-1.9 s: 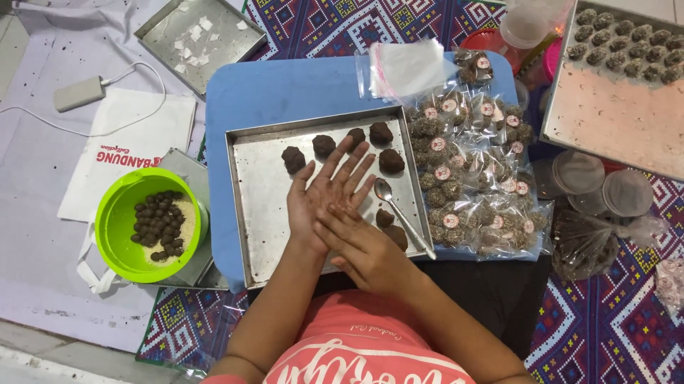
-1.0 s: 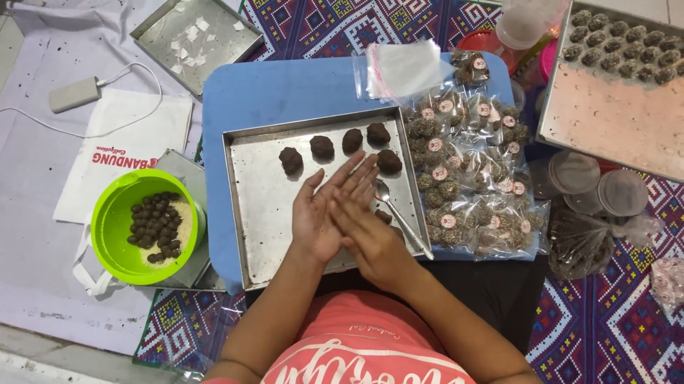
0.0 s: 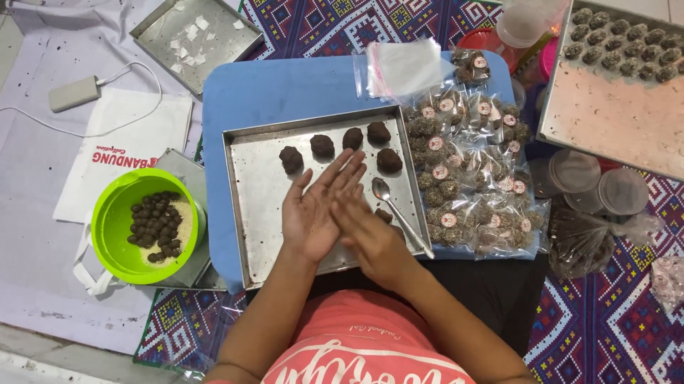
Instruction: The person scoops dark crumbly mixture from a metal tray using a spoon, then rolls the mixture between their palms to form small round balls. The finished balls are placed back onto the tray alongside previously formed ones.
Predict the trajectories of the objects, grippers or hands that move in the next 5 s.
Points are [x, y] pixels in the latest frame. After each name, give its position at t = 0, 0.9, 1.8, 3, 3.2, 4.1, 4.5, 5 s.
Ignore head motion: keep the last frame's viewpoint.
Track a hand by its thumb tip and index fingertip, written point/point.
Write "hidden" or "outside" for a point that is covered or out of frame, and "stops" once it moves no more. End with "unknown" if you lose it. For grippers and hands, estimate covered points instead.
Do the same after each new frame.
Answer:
left hand: [310, 171]/[350, 151] [327, 179]/[368, 164] [317, 174]/[359, 157] [315, 175]/[355, 159] [328, 179]/[370, 168] [303, 174]/[348, 154] [309, 175]/[352, 157] [326, 183]/[365, 167]
right hand: [341, 239]/[329, 206] [327, 261]/[320, 215] [339, 264]/[329, 213] [336, 258]/[329, 208] [324, 274]/[315, 220] [333, 271]/[322, 219] [330, 272]/[322, 219] [334, 261]/[329, 207]

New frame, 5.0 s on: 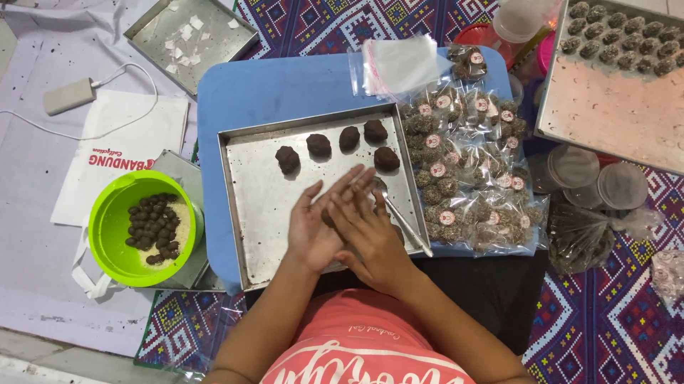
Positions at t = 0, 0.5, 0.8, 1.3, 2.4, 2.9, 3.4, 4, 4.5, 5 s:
small dark brown dough ball: [326, 217] [325, 216] [324, 215] hidden [326, 221] hidden hidden [322, 217] [317, 226] [312, 236]
left hand: [323, 183]/[362, 167] [331, 188]/[372, 174] [318, 183]/[356, 166] [332, 191]/[372, 179] [314, 183]/[352, 165] [326, 190]/[365, 175] [323, 189]/[365, 175] [307, 185]/[345, 167] [317, 188]/[355, 172] [308, 182]/[352, 165]
right hand: [332, 261]/[326, 207] [325, 272]/[318, 218] [331, 258]/[324, 208] [325, 274]/[318, 222] [333, 262]/[327, 210] [329, 267]/[325, 213] [318, 296]/[307, 237] [334, 272]/[327, 216] [327, 290]/[315, 232] [324, 309]/[307, 253]

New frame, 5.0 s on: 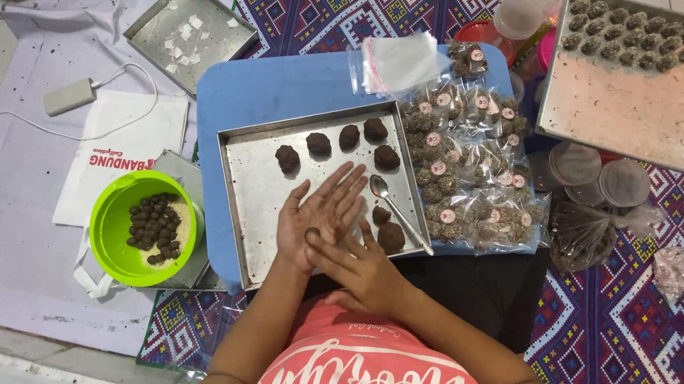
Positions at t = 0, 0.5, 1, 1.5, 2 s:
right hand: [324, 308]/[307, 252] [329, 284]/[318, 230] [328, 283]/[315, 231] [322, 302]/[306, 250] [325, 287]/[314, 242]

